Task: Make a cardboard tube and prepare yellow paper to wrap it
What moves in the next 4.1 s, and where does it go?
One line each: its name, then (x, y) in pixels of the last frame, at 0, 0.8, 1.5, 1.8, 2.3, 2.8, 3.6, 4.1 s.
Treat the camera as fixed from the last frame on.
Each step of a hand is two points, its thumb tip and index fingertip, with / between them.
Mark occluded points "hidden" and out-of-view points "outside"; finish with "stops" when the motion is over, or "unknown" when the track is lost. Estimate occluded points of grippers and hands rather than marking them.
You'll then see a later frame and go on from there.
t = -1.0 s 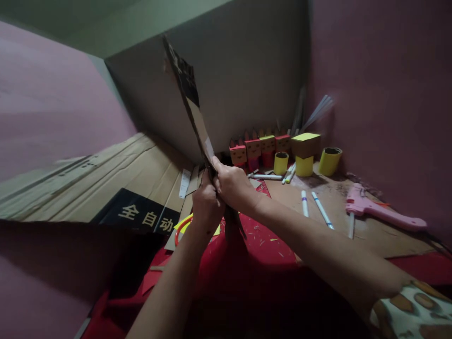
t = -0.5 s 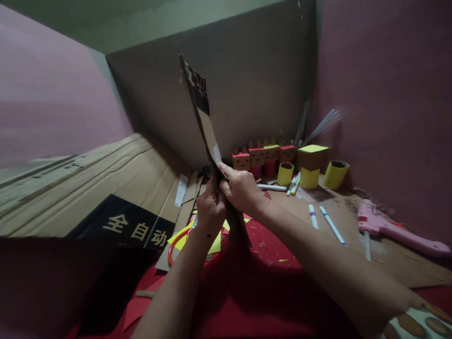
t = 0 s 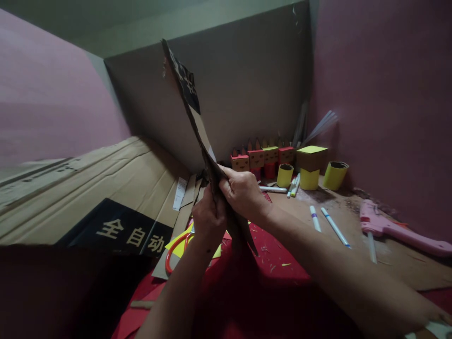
cardboard strip with black print and white label: (209, 153) (209, 165) (213, 151) (219, 149) (224, 152) (212, 151) (221, 142) (215, 143)
left hand: (219, 195)/(220, 183) (218, 193)/(221, 182) (229, 198)/(226, 181) (221, 197)/(222, 177) (222, 193)/(220, 177) (214, 190)/(217, 180) (226, 199)/(224, 183) (224, 197)/(223, 192)
right hand: (221, 178)/(213, 165) (225, 178)/(219, 178) (224, 172)/(219, 174) (230, 168)/(226, 177) (227, 171)/(222, 178) (222, 191)/(214, 192) (227, 182)/(222, 188) (224, 188)/(223, 194)

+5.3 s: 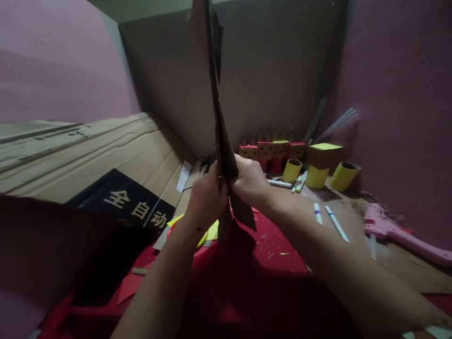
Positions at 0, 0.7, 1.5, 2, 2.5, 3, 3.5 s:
cardboard strip with black print and white label: (221, 132) (247, 127) (222, 113) (223, 112) (211, 101) (268, 61) (271, 107)
left hand: (224, 177)/(226, 163) (231, 184)/(233, 165) (235, 184)/(227, 153) (230, 181)/(231, 154) (228, 174)/(232, 154) (239, 168)/(241, 117) (238, 164)/(245, 129)
right hand: (229, 176)/(217, 168) (235, 160)/(230, 142) (230, 168)/(225, 127) (235, 169)/(223, 125) (233, 168)/(219, 127) (238, 140)/(235, 87) (247, 154)/(245, 127)

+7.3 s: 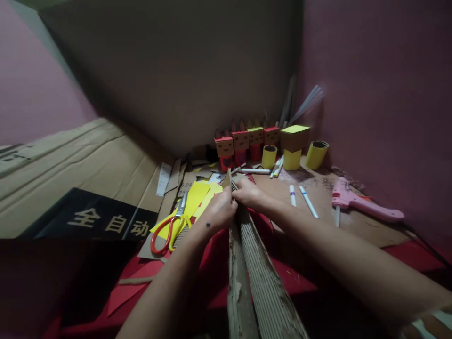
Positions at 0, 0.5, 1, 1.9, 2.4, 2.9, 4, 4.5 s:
cardboard strip with black print and white label: (261, 268) (263, 274) (263, 277) (270, 282) (275, 284) (275, 280) (273, 270) (241, 230)
plain peeled cardboard layer: (239, 273) (239, 284) (236, 282) (229, 281) (225, 280) (207, 281) (153, 266) (178, 185)
right hand: (231, 198)/(227, 197) (232, 196)/(229, 195) (233, 198)/(229, 197) (233, 199)/(231, 198) (238, 198)/(233, 196) (234, 185)/(232, 185) (246, 205)/(241, 198) (243, 180)/(243, 176)

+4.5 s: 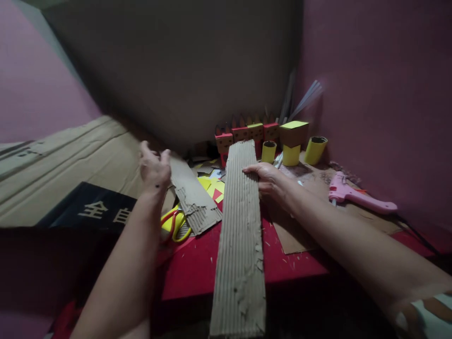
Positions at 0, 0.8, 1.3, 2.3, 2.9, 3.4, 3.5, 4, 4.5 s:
cardboard strip with black print and white label: (241, 221) (218, 200) (207, 201) (205, 179) (285, 116) (306, 134) (311, 139) (283, 147) (275, 153)
left hand: (180, 153)/(178, 149) (204, 176)/(207, 175) (183, 170)/(182, 166) (201, 174)/(203, 172) (219, 192)/(225, 185) (210, 190)/(205, 170) (207, 183)/(207, 173) (207, 177)/(210, 175) (194, 177)/(199, 178)
right hand: (243, 174)/(243, 170) (225, 212)/(221, 209) (230, 221)/(225, 220) (229, 207)/(225, 201) (228, 186)/(228, 181) unknown

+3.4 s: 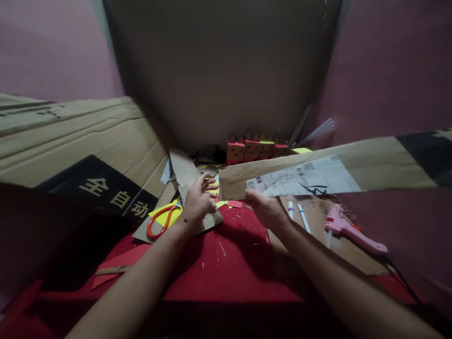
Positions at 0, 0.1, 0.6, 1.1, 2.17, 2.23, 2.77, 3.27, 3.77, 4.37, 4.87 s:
cardboard strip with black print and white label: (322, 164) (327, 169) (296, 170) (287, 173) (308, 176) (307, 179) (294, 190) (295, 195) (294, 197) stops
scissors with red and yellow handles: (167, 215) (167, 215) (167, 215) (167, 215) (141, 254) (154, 259) (192, 242) (195, 238) (194, 238) (194, 237) (195, 231)
left hand: (216, 193)/(214, 173) (215, 186)/(216, 177) (216, 180)/(219, 179) (204, 177)/(207, 179) (164, 254)/(158, 240) (174, 261)/(173, 249) (199, 260)/(196, 229) (198, 250)/(204, 238) (198, 252)/(202, 246) (199, 250)/(201, 257) (206, 244)/(204, 248)

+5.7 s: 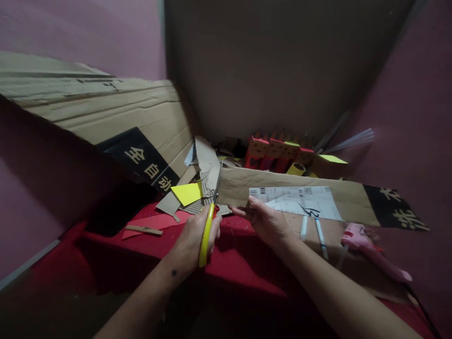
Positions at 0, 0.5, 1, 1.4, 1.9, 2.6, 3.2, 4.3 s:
cardboard strip with black print and white label: (316, 198) (307, 196) (308, 197) (308, 199) (308, 201) (304, 202) stops
scissors with red and yellow handles: (212, 206) (195, 206) (210, 225) (214, 218) (214, 220) (212, 217) (202, 208) (212, 214)
left hand: (222, 217)/(218, 228) (206, 223)/(205, 218) (214, 241)/(211, 219) (217, 233)/(218, 227) (211, 218)/(218, 244) (216, 225)/(219, 238) (212, 222)/(212, 227) (221, 227)/(218, 239)
right hand: (249, 197)/(252, 204) (252, 196)/(249, 194) (258, 192)/(257, 193) (256, 192)/(255, 192) (255, 193)/(257, 197) (250, 197)/(252, 200) (251, 196)/(253, 199) (249, 198)/(247, 197)

